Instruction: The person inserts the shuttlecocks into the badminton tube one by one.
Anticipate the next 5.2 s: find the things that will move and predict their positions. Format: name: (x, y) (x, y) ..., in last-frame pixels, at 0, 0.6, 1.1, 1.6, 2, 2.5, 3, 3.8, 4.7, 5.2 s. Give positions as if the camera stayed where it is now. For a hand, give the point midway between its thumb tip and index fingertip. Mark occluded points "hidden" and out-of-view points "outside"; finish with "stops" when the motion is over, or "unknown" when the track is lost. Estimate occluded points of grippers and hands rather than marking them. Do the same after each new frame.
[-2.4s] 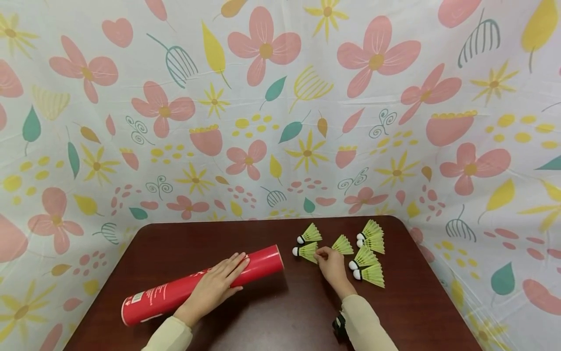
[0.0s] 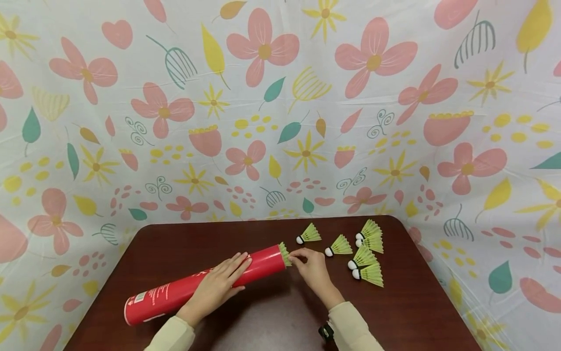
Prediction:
yellow shuttlecock: (339, 247) (339, 247) (339, 247) (339, 247) (339, 247) (336, 248) (331, 249) (318, 246) (299, 250) (290, 255)
right hand: (297, 258) (292, 260) (296, 260) (318, 247) (342, 233) (353, 242) (348, 246) (334, 243) (319, 247) (305, 254)

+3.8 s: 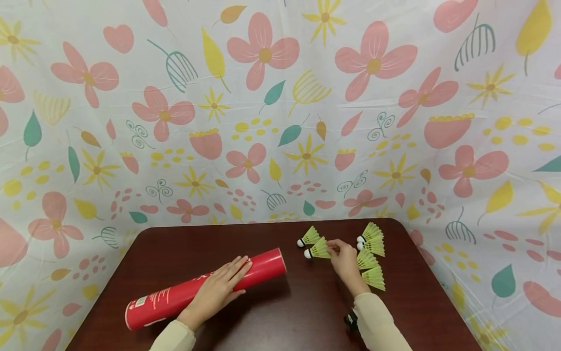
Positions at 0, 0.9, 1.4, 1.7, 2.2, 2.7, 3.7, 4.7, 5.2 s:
yellow shuttlecock: (318, 250) (300, 253) (290, 259) (287, 259) (288, 260) hidden hidden hidden hidden
right hand: (335, 246) (320, 250) (306, 257) (302, 260) (301, 262) (295, 265) (302, 254) (326, 240) (326, 245)

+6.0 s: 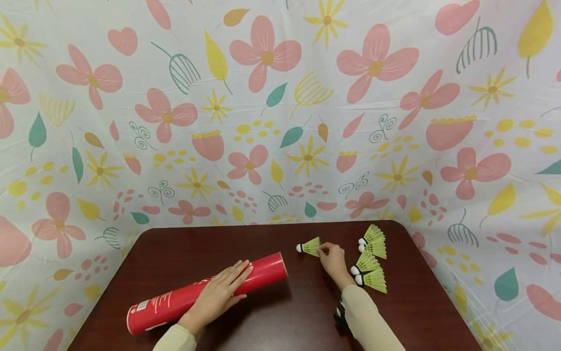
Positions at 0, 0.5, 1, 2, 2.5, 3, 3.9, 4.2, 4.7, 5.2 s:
yellow shuttlecock: (309, 247) (310, 246) (307, 251) (292, 262) (289, 263) hidden hidden hidden hidden hidden
right hand: (326, 249) (327, 249) (325, 255) (306, 268) (303, 267) (297, 270) (334, 261) (366, 265) (392, 273) (390, 285)

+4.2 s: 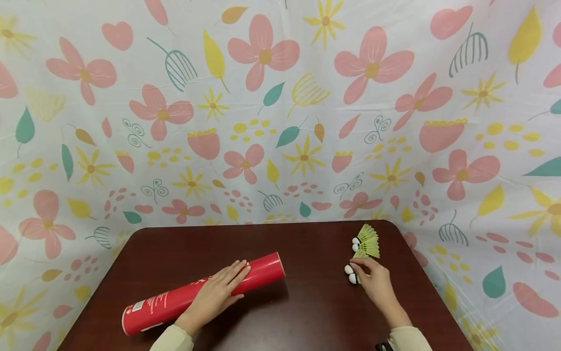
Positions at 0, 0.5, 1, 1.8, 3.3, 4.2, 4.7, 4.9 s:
yellow shuttlecock: (354, 279) (354, 279) (362, 278) (348, 276) (293, 261) (289, 260) (289, 264) (289, 266)
right hand: (360, 264) (386, 272) (383, 283) (366, 279) (311, 268) (303, 267) (298, 270) (298, 271)

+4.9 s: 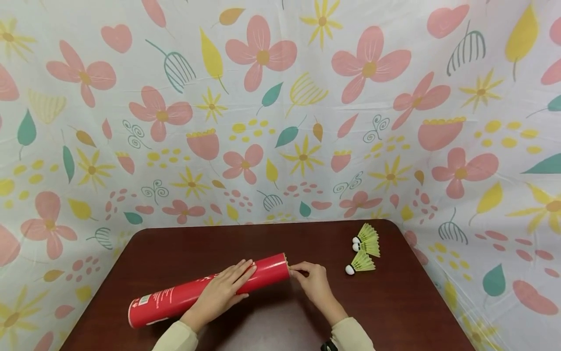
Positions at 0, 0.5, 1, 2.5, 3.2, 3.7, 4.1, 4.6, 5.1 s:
yellow shuttlecock: (360, 263) (360, 263) (360, 263) (360, 263) (353, 266) (340, 262) (325, 259) (306, 260) (295, 264)
right hand: (297, 271) (301, 272) (298, 271) (379, 266) (374, 265) (361, 264) (346, 263) (328, 267) (312, 270)

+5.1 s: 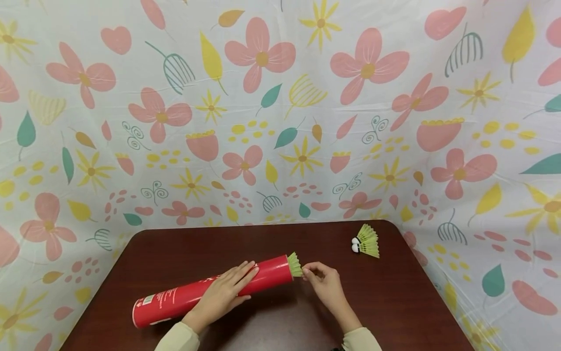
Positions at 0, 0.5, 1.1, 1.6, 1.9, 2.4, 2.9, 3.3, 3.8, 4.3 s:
yellow shuttlecock: (367, 248) (367, 248) (367, 248) (367, 248) (367, 248) (367, 248) (367, 248) (367, 248) (364, 250) (357, 254)
right hand: (312, 270) (308, 271) (305, 273) (299, 275) (298, 277) (323, 262) (369, 243) (388, 249) (382, 259) (376, 262)

